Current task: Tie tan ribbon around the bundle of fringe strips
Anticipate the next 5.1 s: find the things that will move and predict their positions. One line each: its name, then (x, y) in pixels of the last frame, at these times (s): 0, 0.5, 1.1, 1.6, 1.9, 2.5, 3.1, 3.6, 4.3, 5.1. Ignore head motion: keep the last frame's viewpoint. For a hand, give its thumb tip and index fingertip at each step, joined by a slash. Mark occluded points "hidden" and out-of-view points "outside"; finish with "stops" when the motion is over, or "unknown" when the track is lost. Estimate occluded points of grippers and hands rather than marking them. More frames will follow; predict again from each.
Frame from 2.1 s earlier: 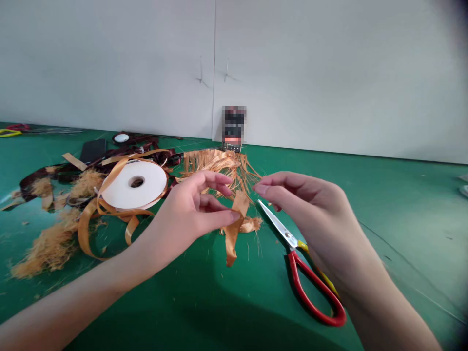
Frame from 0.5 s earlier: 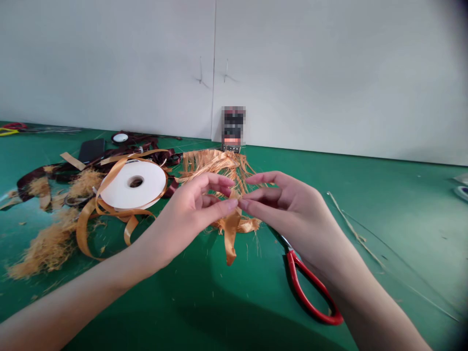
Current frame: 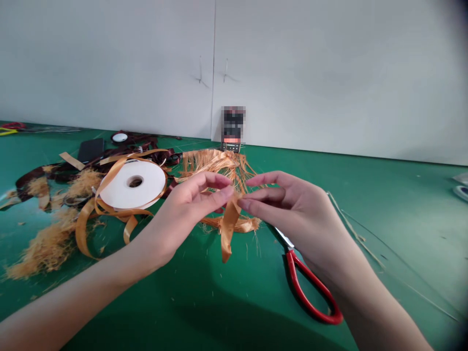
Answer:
short tan satin ribbon piece: (229, 222) (226, 226) (227, 227) (222, 231) (223, 231) (225, 230) (223, 226) (226, 229) (224, 220) (221, 221)
left hand: (237, 187)/(232, 187) (241, 204)/(233, 192) (241, 207)/(234, 196) (244, 213)/(236, 200) (242, 210)/(235, 197) (241, 208)/(238, 194) (238, 200)/(237, 194) (243, 202)/(239, 205) (235, 188)/(228, 183) (234, 194)/(230, 192)
right hand: (238, 204)/(247, 188) (244, 193)/(248, 182) (246, 192)/(250, 184) (245, 185)/(257, 182) (264, 175)/(265, 168) (245, 190)/(255, 183) (236, 199)/(252, 175) (239, 205)/(252, 187) (239, 197)/(261, 187) (240, 198)/(256, 181)

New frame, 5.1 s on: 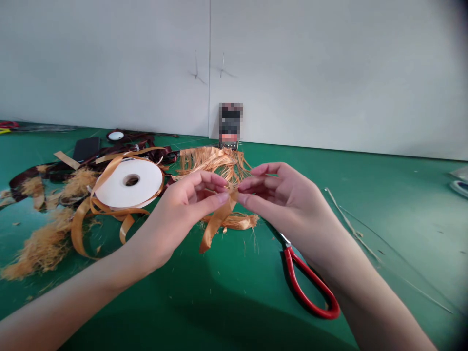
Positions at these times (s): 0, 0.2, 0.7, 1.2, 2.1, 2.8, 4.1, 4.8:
short tan satin ribbon piece: (218, 218) (216, 225) (216, 223) (218, 226) (218, 229) (222, 222) (228, 228) (219, 229)
left hand: (232, 190)/(227, 188) (239, 201)/(231, 190) (235, 200)/(225, 189) (240, 204)/(229, 194) (243, 200)/(241, 196) (232, 187)/(233, 192) (210, 169)/(211, 187) (240, 207)/(235, 194)
right hand: (237, 194)/(254, 177) (236, 203)/(247, 180) (248, 188)/(259, 169) (241, 203)/(251, 175) (238, 210)/(245, 185) (239, 206)/(260, 191) (242, 214)/(247, 196) (230, 197)/(234, 205)

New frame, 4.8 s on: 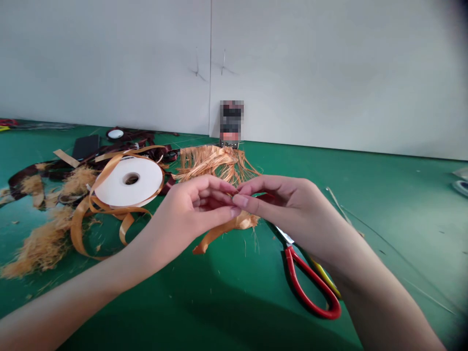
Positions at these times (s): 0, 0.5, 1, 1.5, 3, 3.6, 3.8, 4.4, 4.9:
short tan satin ribbon piece: (221, 229) (222, 231) (219, 234) (221, 239) (222, 228) (205, 244) (205, 245) (203, 230) (220, 251)
left hand: (242, 206)/(237, 194) (245, 210)/(238, 196) (245, 212)/(239, 198) (240, 217)/(242, 205) (225, 215)/(227, 212) (189, 229)/(205, 246) (192, 230)/(203, 252) (215, 215)/(214, 213) (226, 215)/(215, 218)
right hand: (232, 197)/(236, 204) (243, 188)/(244, 199) (257, 176)/(259, 189) (260, 195)/(277, 191) (246, 218)/(263, 225) (260, 222)/(270, 231) (260, 237)/(256, 244) (226, 234)/(231, 215) (239, 221)/(231, 231)

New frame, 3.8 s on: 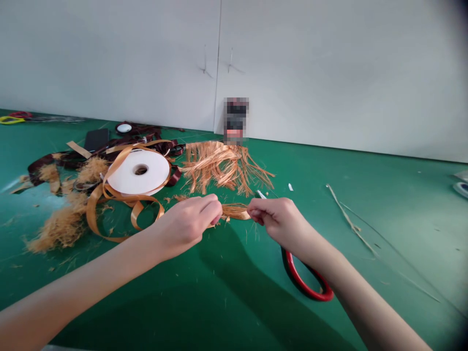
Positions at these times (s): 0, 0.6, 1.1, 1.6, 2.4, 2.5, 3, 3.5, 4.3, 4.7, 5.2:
short tan satin ribbon piece: (212, 224) (210, 212) (226, 228) (228, 220) (235, 203) (234, 199) (219, 196) (218, 192) (217, 189) (215, 192) (220, 192)
left hand: (200, 212)/(211, 229) (221, 200)/(220, 197) (232, 199)/(222, 199) (238, 194)/(232, 191) (229, 179)/(234, 183) (230, 172)/(228, 174) (237, 166)/(237, 168) (239, 165)/(230, 150) (238, 162)/(226, 146) (239, 166)/(226, 152) (242, 167)/(229, 152)
right hand: (261, 220)/(258, 226) (230, 217)/(235, 203) (243, 205)/(236, 213) (242, 200)/(239, 208) (246, 175)/(240, 187) (244, 171)/(238, 183) (238, 176)/(231, 184) (241, 167)/(240, 168) (236, 159)/(241, 144) (251, 147)/(263, 134) (239, 159)/(246, 147)

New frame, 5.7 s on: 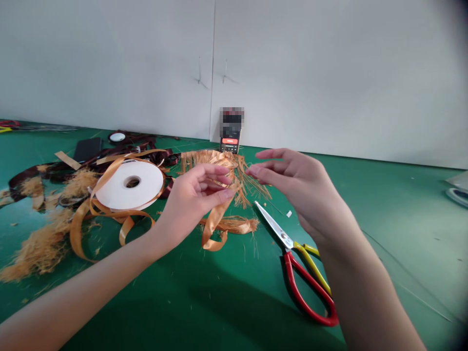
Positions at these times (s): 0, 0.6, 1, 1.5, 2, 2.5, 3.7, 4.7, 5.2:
short tan satin ribbon piece: (214, 217) (210, 221) (210, 222) (211, 221) (209, 212) (213, 222) (219, 225) stops
left hand: (238, 191)/(230, 174) (239, 192)/(232, 180) (235, 191)/(232, 179) (236, 190)/(233, 179) (228, 180)/(223, 172) (240, 195)/(229, 182) (244, 201)/(235, 191) (242, 204)/(239, 194) (243, 207)/(240, 199)
right hand: (249, 167)/(255, 158) (240, 189)/(244, 172) (246, 175)/(251, 165) (234, 194)/(239, 176) (235, 200)/(238, 180) (241, 193)/(241, 177) (259, 171)/(263, 169) (253, 202)/(263, 220) (264, 199)/(279, 214)

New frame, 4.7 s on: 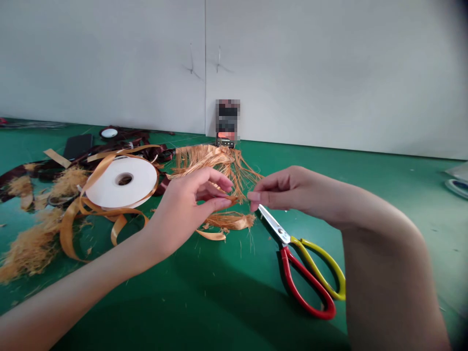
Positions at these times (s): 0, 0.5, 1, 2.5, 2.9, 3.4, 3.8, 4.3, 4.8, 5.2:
short tan satin ribbon piece: (208, 226) (209, 226) (215, 234) (209, 226) (215, 214) (204, 193) (196, 198) (200, 197) (196, 205) (193, 215)
left hand: (234, 199)/(230, 189) (234, 203)/(232, 195) (243, 211)/(234, 200) (230, 201)/(229, 185) (229, 202)/(234, 190) (213, 183)/(215, 170) (223, 193)/(227, 181) (216, 184)/(217, 172) stops
right hand: (245, 197)/(256, 217) (256, 194)/(272, 210) (262, 151)/(271, 167) (273, 131)/(279, 183) (244, 151)/(241, 195) (273, 159)/(260, 218) (242, 174)/(235, 153) (299, 114)/(252, 167) (257, 157)/(245, 121) (278, 121)/(277, 171)

